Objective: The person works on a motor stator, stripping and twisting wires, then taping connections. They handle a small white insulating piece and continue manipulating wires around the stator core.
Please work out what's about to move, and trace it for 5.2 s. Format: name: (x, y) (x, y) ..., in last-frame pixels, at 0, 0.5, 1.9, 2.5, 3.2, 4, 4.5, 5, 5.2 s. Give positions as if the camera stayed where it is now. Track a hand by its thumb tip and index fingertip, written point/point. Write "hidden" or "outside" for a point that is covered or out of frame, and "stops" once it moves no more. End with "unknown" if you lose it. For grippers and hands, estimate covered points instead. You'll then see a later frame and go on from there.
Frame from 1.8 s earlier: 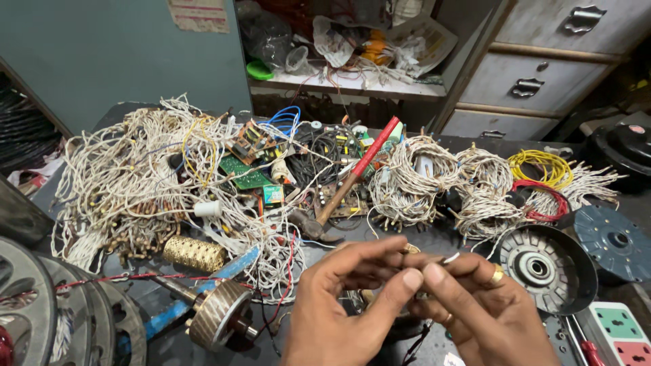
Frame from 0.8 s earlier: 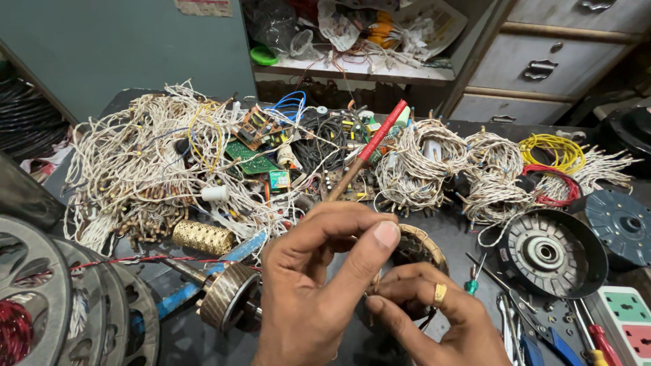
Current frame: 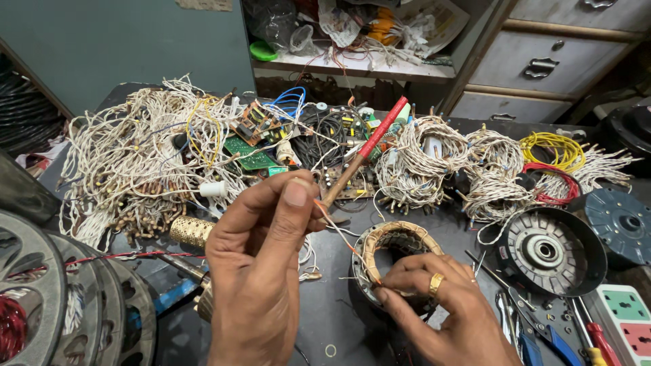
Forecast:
orange stator lead wire with white sleeve: (335, 227) (329, 225) (327, 215) (331, 212) (323, 249) (349, 237) (338, 222) (337, 216) (347, 218)
left hand: (293, 198)/(299, 181) (276, 195)/(283, 179) (268, 189)/(281, 174) (269, 187)/(279, 171) (372, 230)/(357, 207) (377, 271)/(376, 271) (372, 260)/(365, 253) (370, 254)/(348, 240) (354, 250)/(339, 240)
right hand: (383, 303)/(384, 289) (393, 304)/(392, 289) (399, 284)/(387, 276) (389, 305)/(387, 288) (382, 301)/(389, 283) (387, 298)/(385, 282) (438, 266)/(429, 251) (459, 248)/(449, 241) (460, 249)/(450, 238)

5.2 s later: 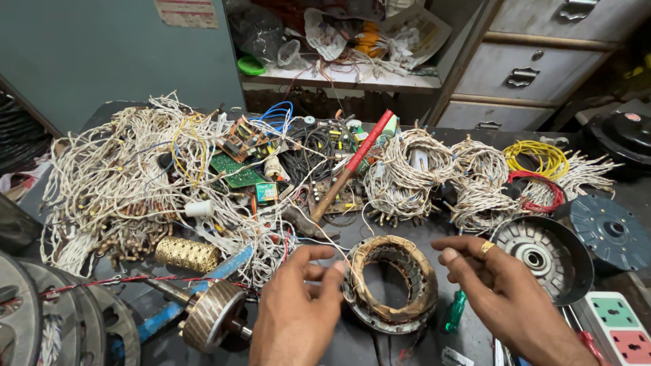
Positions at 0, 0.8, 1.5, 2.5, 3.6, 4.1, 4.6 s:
left hand: (342, 265)/(328, 255) (218, 234)/(210, 226) (235, 243)/(223, 234) (288, 244)/(274, 219) (224, 338)/(192, 290) (198, 318)/(196, 292) (198, 248)/(190, 238)
right hand: (448, 261)/(439, 249) (471, 258)/(475, 251) (527, 247)/(527, 246) (476, 254)/(482, 251) (451, 247)/(456, 247) unknown

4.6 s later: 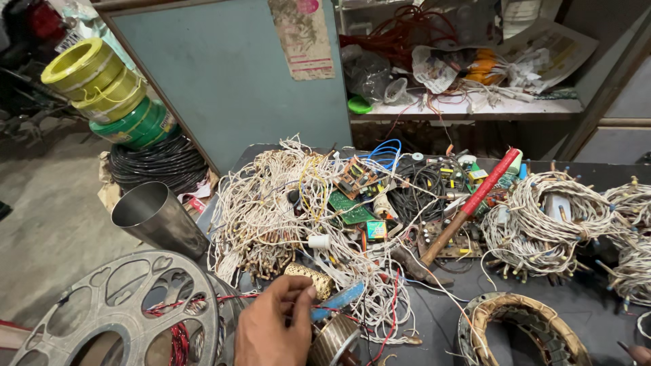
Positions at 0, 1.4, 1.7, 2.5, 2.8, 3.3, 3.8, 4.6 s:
left hand: (315, 288)/(309, 278) (360, 286)/(355, 275) (364, 293)/(356, 281) (367, 288)/(360, 279) (385, 309)/(379, 290) (393, 318)/(390, 303) (394, 319)/(389, 301) (386, 321)/(381, 306)
right hand: (607, 326)/(617, 329) (623, 336)/(632, 339) outside outside outside outside outside outside

